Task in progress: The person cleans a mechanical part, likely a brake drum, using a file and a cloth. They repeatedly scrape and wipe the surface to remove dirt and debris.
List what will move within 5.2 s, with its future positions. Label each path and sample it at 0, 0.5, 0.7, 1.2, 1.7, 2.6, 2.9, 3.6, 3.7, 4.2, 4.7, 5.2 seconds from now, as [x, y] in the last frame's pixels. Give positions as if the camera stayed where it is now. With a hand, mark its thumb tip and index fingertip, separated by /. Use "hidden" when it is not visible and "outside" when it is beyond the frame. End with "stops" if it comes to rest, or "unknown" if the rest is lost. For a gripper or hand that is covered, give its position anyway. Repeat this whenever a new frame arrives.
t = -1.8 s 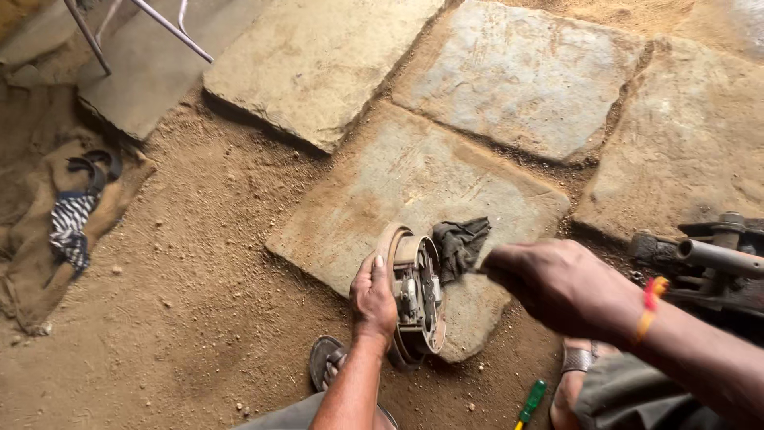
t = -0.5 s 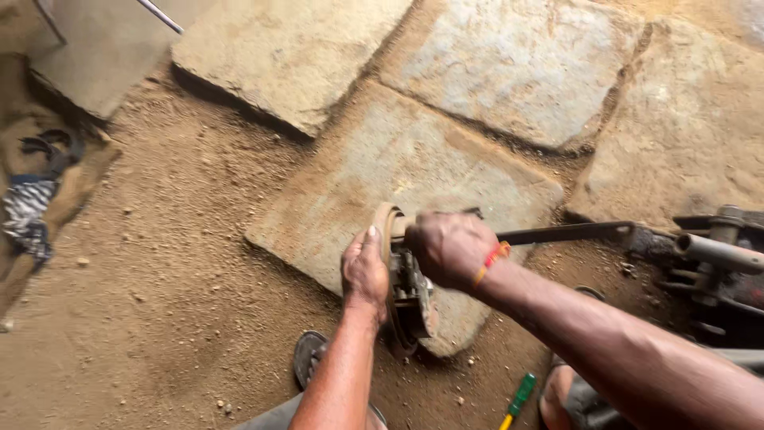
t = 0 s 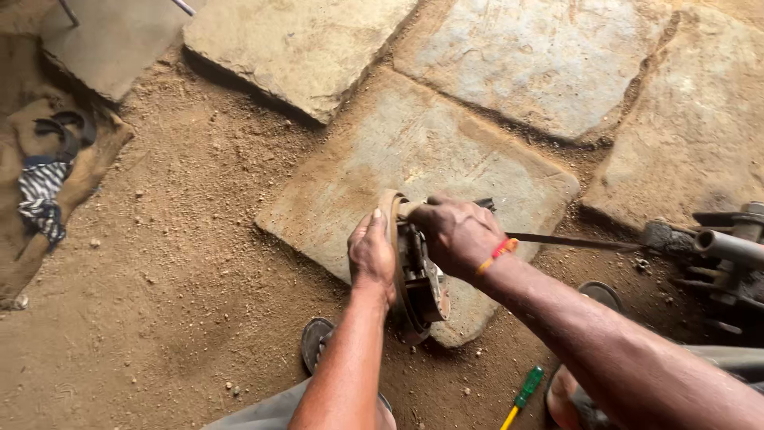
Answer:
round metal drum brake assembly: [415, 272] [413, 268] [414, 268] [415, 267] [416, 271] [424, 275] [422, 272] [426, 275] [428, 277] [415, 269] [400, 267] [398, 259]
long flat metal blade (file): [525, 238] [540, 256] [528, 239] [529, 242] [544, 275] [548, 329] [529, 322] [586, 318] [587, 321] [500, 225] [577, 351] [558, 329]
left hand: [375, 210]/[395, 212] [370, 211]/[390, 206] [373, 210]/[389, 200] [375, 212]/[389, 210] [376, 220]/[386, 217] [390, 235]/[402, 238] [383, 240]/[392, 237] [398, 237]/[407, 251] [399, 238]/[408, 241] [373, 223]/[389, 220] [341, 222]/[356, 228] [333, 220]/[350, 223]
right hand: [423, 222]/[407, 220] [427, 257]/[407, 241] [429, 227]/[416, 228] [422, 230]/[413, 228] [439, 270]/[423, 261] [507, 243]/[492, 245] [493, 247]/[477, 237] [452, 265]/[459, 254] [446, 263]/[456, 254] [489, 237]/[494, 235] [489, 233]/[480, 234] [485, 228]/[475, 226]

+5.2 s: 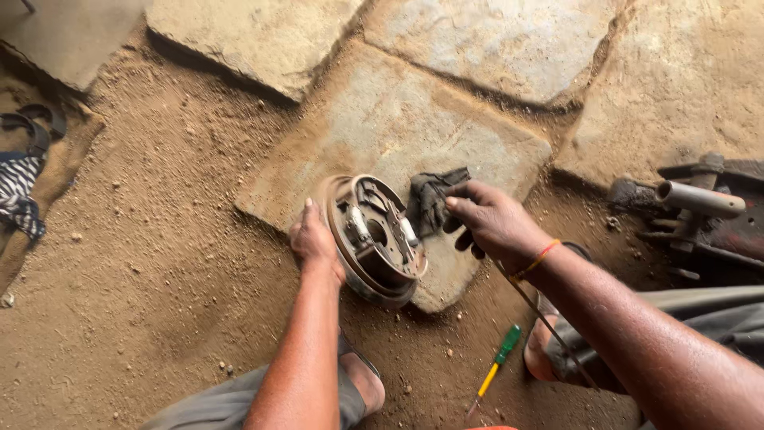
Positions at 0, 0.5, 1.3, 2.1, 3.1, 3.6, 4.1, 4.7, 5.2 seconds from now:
round metal drum brake assembly: [374, 239] [387, 237] [393, 245] [388, 234] [387, 244] [386, 244] [391, 241] [386, 246] [386, 248]
long flat metal blade (file): [523, 295] [441, 209] [616, 268] [552, 204] [510, 194] [504, 192] [504, 204] [500, 220] [500, 212]
left hand: [306, 204]/[325, 207] [340, 196]/[366, 212] [357, 210]/[372, 232] [365, 206]/[373, 234] [356, 198]/[366, 224] [352, 198]/[365, 221] [359, 193]/[368, 207] [354, 193]/[370, 216] [352, 195]/[369, 216]
right hand: [451, 203]/[443, 201] [442, 213]/[434, 209] [444, 189]/[439, 183] [411, 175]/[424, 172] [388, 186]/[403, 182] [386, 197]/[401, 199] [383, 200]/[388, 204] [380, 218]/[386, 218] [380, 205]/[388, 217]

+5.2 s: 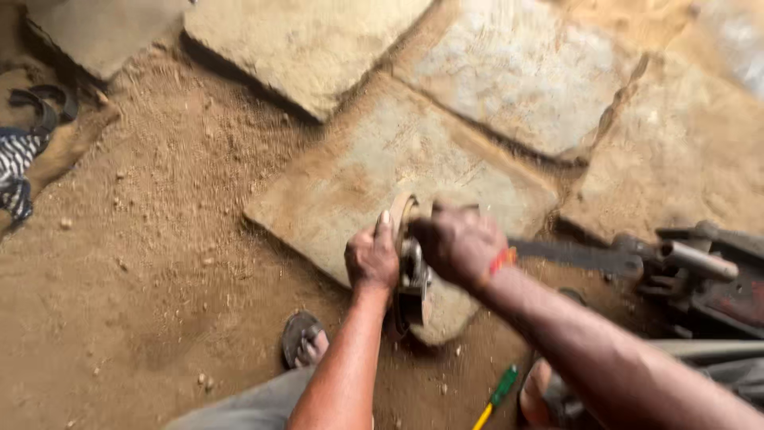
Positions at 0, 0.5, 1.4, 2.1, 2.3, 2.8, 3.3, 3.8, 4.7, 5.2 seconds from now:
round metal drum brake assembly: [411, 270] [411, 265] [409, 254] [414, 266] [414, 264] [419, 265] stops
long flat metal blade (file): [532, 248] [527, 246] [521, 268] [537, 274] [535, 272] [432, 211] [550, 255] [558, 272] [556, 274] [564, 274]
left hand: [386, 214]/[395, 237] [379, 213]/[390, 243] [369, 204]/[372, 220] [381, 219]/[398, 235] [386, 219]/[396, 243] [391, 223]/[396, 257] [400, 224]/[403, 254] [406, 226]/[409, 247] [400, 222]/[405, 246] [403, 223]/[404, 258]
right hand: [417, 227]/[420, 240] [421, 235]/[409, 229] [415, 283]/[402, 252] [425, 261]/[419, 249] [422, 272]/[409, 253] [433, 212]/[439, 219] [428, 212]/[437, 209] [436, 209]/[435, 209] [426, 213]/[431, 208] [431, 218]/[440, 214]

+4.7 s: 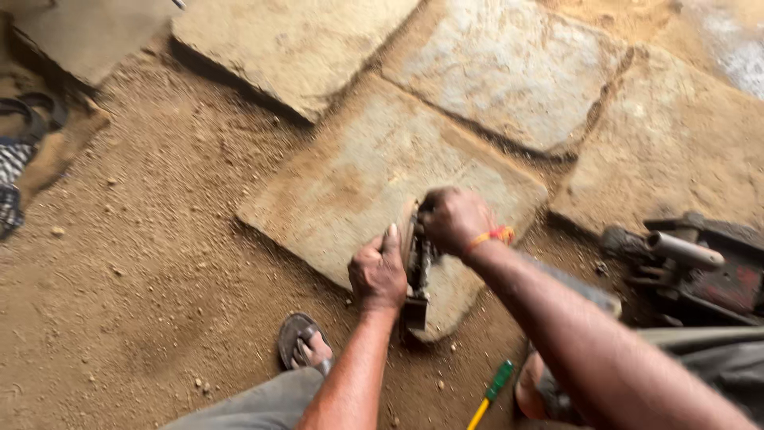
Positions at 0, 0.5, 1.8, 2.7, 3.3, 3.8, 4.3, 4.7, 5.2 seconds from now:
long flat metal blade (file): [552, 274] [559, 274] [669, 327] [569, 298] [604, 303] [557, 258] [535, 256] [544, 243] [541, 258]
left hand: [394, 225]/[400, 249] [396, 226]/[399, 261] [355, 235]/[375, 237] [385, 232]/[393, 238] [385, 241]/[389, 240] [397, 240]/[405, 247] [394, 234]/[401, 246] [402, 232]/[404, 243] [404, 227]/[405, 236]
right hand: [420, 215]/[426, 210] [425, 220]/[435, 216] [469, 251]/[463, 237] [460, 268]/[456, 243] [452, 230]/[441, 224] [423, 216]/[427, 220] [416, 230]/[422, 229] [424, 225]/[431, 218] [431, 224]/[425, 211]

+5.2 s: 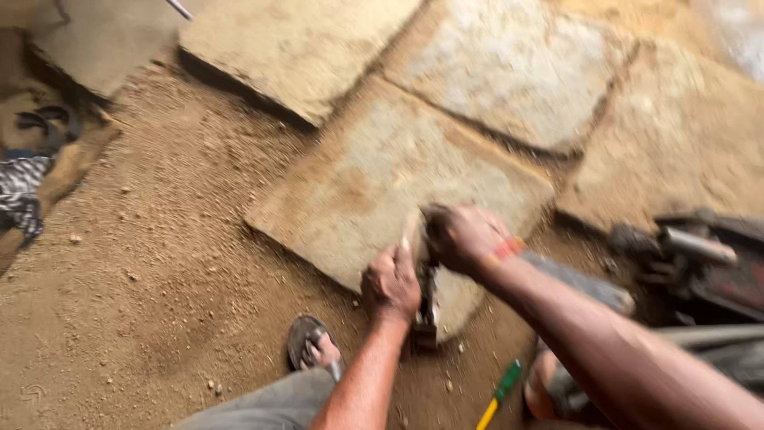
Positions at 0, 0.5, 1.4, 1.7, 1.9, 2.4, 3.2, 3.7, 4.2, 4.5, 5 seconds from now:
round metal drum brake assembly: [425, 279] [422, 277] [419, 279] [411, 282] [418, 288] [419, 287] [412, 289] [416, 292] [416, 292] [420, 297] [423, 275]
long flat metal blade (file): [543, 265] [531, 255] [530, 257] [518, 264] [531, 270] [534, 272] [525, 273] [563, 256] [751, 284] outside outside
left hand: [406, 239]/[408, 247] [394, 237]/[403, 253] [394, 242]/[404, 250] [385, 238]/[395, 250] [390, 243]/[393, 256] [390, 242]/[396, 247] [383, 235]/[391, 250] [386, 248]/[397, 257] [409, 264]/[396, 263] [417, 262]/[412, 255] [410, 260]/[386, 229]
right hand: [432, 234]/[426, 221] [423, 243]/[427, 239] [422, 250]/[429, 241] [417, 248]/[426, 248] [415, 244]/[416, 239] [418, 233]/[422, 229] [416, 250]/[412, 252] [432, 232]/[441, 227] [525, 245]/[512, 233] [524, 244]/[511, 217] [529, 240]/[514, 217]

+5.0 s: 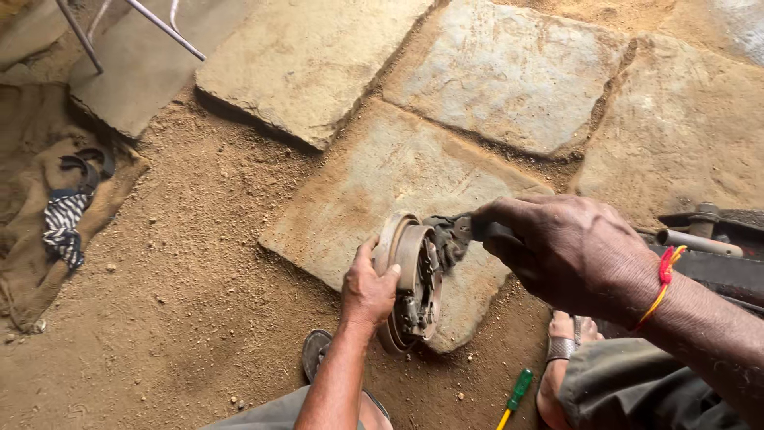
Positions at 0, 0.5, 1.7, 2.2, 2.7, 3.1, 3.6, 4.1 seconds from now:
long flat metal blade (file): [704, 268] [666, 275] [538, 280] [526, 291] [516, 282] [516, 284] [506, 260] [509, 290]
left hand: [394, 268]/[371, 239] [376, 241]/[386, 228] [378, 237]/[392, 233] [379, 237]/[393, 233] [376, 238]/[387, 234] [381, 239]/[387, 239] [371, 237]/[387, 238] [368, 238]/[375, 235]
right hand: [483, 245]/[472, 223] [478, 245]/[463, 225] [412, 257]/[415, 249] [404, 256]/[405, 250] [404, 252]/[398, 238] [395, 239]/[391, 226] [401, 232]/[401, 226] [390, 264]/[392, 258]

